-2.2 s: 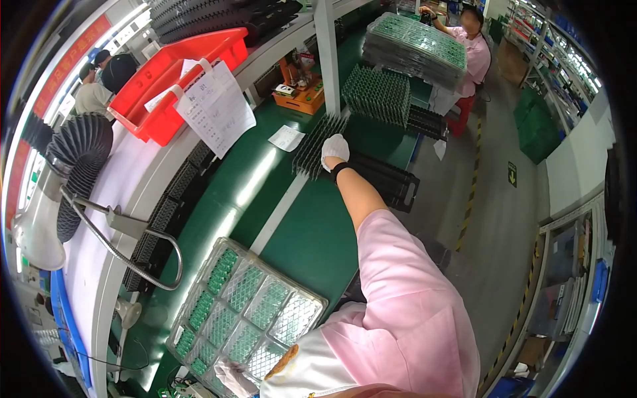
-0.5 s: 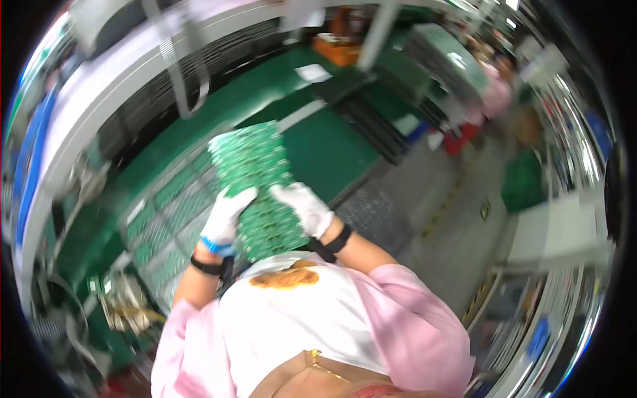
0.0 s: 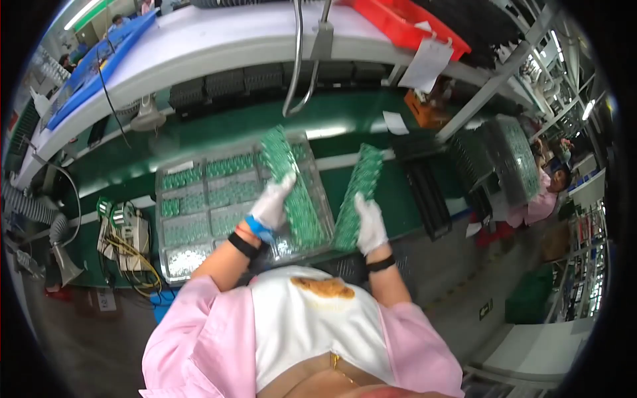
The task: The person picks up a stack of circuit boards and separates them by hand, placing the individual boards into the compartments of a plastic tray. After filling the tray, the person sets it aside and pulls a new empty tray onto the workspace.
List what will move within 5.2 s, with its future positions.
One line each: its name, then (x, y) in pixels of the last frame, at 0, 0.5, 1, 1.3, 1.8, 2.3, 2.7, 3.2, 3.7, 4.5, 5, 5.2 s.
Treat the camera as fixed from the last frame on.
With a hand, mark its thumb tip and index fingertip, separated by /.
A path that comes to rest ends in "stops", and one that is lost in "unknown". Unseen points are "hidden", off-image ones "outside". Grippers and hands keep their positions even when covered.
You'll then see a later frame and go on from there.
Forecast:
green circuit board strip: (293, 189) (255, 182) (236, 200) (202, 211) (163, 253) (152, 246) (165, 240) (167, 243) (168, 228) (168, 235) (179, 233) (180, 238)
green circuit board strip: (358, 196) (366, 207) stops
left hand: (293, 183)/(296, 176) (262, 195)/(266, 187) (228, 206)/(236, 199) (187, 249)/(187, 235) (176, 265)/(172, 255) (158, 254)/(156, 248) (163, 249)/(160, 241) (165, 252)/(164, 247) (167, 241)/(164, 235) (169, 242)/(167, 231) (185, 242)/(185, 234) (185, 248)/(184, 241)
right hand: (362, 195)/(351, 197) (362, 207)/(373, 214) (281, 206)/(287, 213) (227, 223)/(235, 223) (160, 257)/(164, 252) (185, 195)/(189, 196) (200, 192)/(203, 184) (208, 173)/(204, 167) (162, 208)/(165, 204) (206, 191)/(213, 187) (174, 225)/(182, 219) (170, 223)/(178, 223)

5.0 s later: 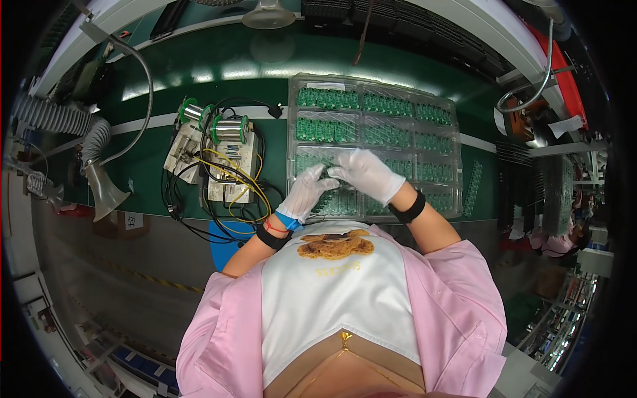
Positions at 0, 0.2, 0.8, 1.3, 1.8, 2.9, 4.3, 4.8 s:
green circuit board strip: (329, 174) (339, 182) (333, 183) (335, 184) (323, 183) (337, 186) (342, 197) (325, 183)
left hand: (333, 185)/(331, 174) (333, 192)/(335, 185) (328, 186)/(330, 172) (332, 192)/(335, 187) (322, 176)/(318, 164) (339, 191)/(333, 182) (341, 205)/(338, 197) (326, 180)/(317, 170)
right hand: (335, 166)/(342, 159) (343, 164)/(346, 166) (350, 128)/(358, 120) (339, 174)/(339, 174) (356, 126)/(365, 123) (363, 142)/(362, 149) (367, 176)/(361, 180) (378, 130)/(386, 129)

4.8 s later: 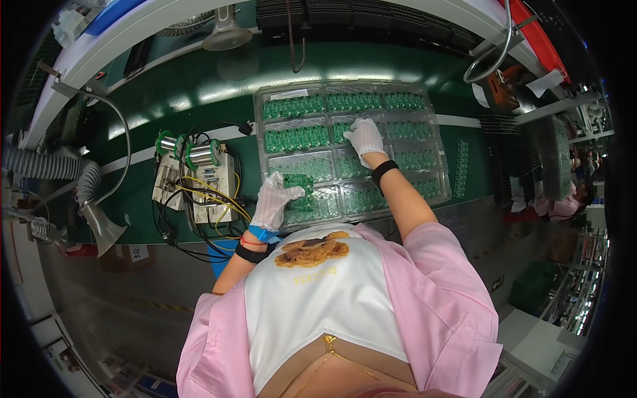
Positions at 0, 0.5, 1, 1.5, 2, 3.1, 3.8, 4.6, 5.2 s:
green circuit board strip: (299, 192) (307, 179) (299, 175) (299, 180) (319, 188) (316, 182) (326, 217) (330, 199) (383, 120)
left hand: (299, 189)/(289, 181) (313, 182)/(298, 176) (298, 184)/(293, 165) (300, 188)/(292, 172) (313, 203)/(315, 190) (318, 185)/(310, 173) (323, 216)/(325, 218) (325, 186)/(320, 179) (349, 157)/(329, 143)
right hand: (349, 129)/(357, 126) (315, 182)/(319, 175) (364, 123)/(366, 119) (342, 136)/(349, 132) (326, 189)/(329, 182) (320, 188)/(330, 181) (350, 175)/(343, 169) (364, 120)/(368, 117) (378, 121)/(381, 115)

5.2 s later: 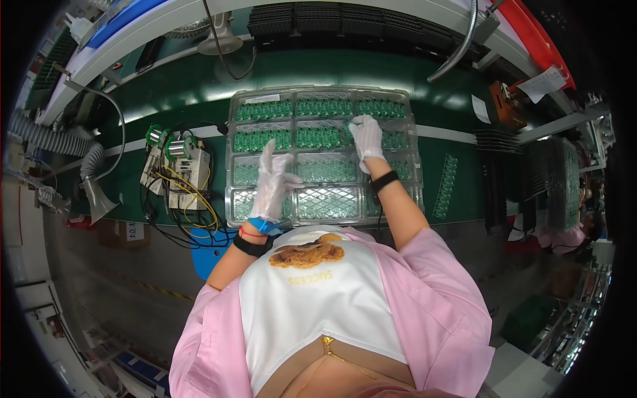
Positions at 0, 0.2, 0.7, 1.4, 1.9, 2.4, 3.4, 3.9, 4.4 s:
green circuit board strip: (445, 186) (445, 186) (446, 180) (362, 149) (291, 192) (278, 185) (293, 181) (301, 194) (323, 206)
left hand: (284, 158)/(278, 145) (245, 169)/(251, 156) (242, 181)/(250, 167) (307, 168)/(309, 153) (309, 195)/(305, 184) (287, 186)/(287, 176) (300, 187)/(279, 162) (309, 192)/(295, 167) (324, 214)/(320, 206)
right hand: (345, 127)/(350, 121) (342, 131)/(347, 128) (442, 187)/(450, 190) (371, 189)/(373, 183) (305, 193)/(306, 171) (358, 117)/(362, 120) (327, 155)/(330, 143) (311, 197)/(306, 184) (337, 201)/(340, 194)

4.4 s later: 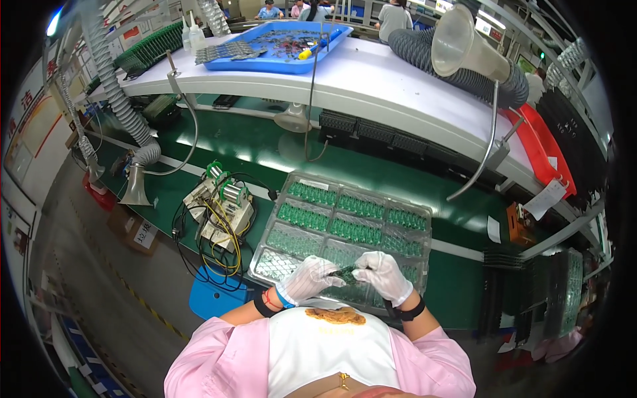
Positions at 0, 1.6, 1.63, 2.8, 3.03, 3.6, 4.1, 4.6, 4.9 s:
green circuit board strip: (342, 273) (341, 239) (338, 239) (317, 247) (313, 245) (340, 247) (347, 260) (338, 254) (332, 259)
left hand: (338, 283)/(337, 276) (340, 226)/(344, 236) (336, 227)/(340, 236) (314, 221)/(324, 223) (311, 226)/(320, 226) (336, 228)/(335, 220) (346, 269)/(343, 252) (339, 259)/(340, 254) (335, 249)/(334, 240)
right hand: (354, 272)/(357, 269) (392, 232)/(397, 230) (388, 231)/(394, 228) (396, 240)/(402, 236) (393, 238)/(399, 232) (344, 251)/(347, 246) (353, 266)/(358, 262) (400, 235)/(399, 237) (406, 240)/(412, 238)

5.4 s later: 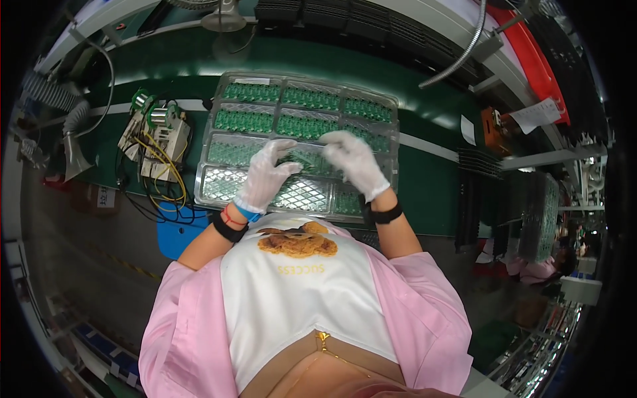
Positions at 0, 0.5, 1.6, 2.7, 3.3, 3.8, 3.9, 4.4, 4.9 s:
green circuit board strip: (302, 159) (293, 167) (290, 180) (292, 163) (302, 165) (299, 173) (301, 181) (289, 176) (289, 172)
left hand: (298, 163)/(291, 142) (296, 180)/(291, 165) (290, 178)/(281, 161) (293, 176)/(296, 166) (301, 173)/(298, 140) (296, 189)/(291, 173) (298, 196)/(294, 179) (290, 182)/(286, 176) (290, 179)/(283, 170)
right hand: (330, 152)/(333, 146) (298, 171)/(303, 161) (375, 138)/(382, 138) (380, 136)/(385, 134) (318, 164)/(320, 156) (306, 180)/(313, 173) (309, 187)/(316, 180) (372, 144)/(369, 145) (387, 140)/(393, 139)

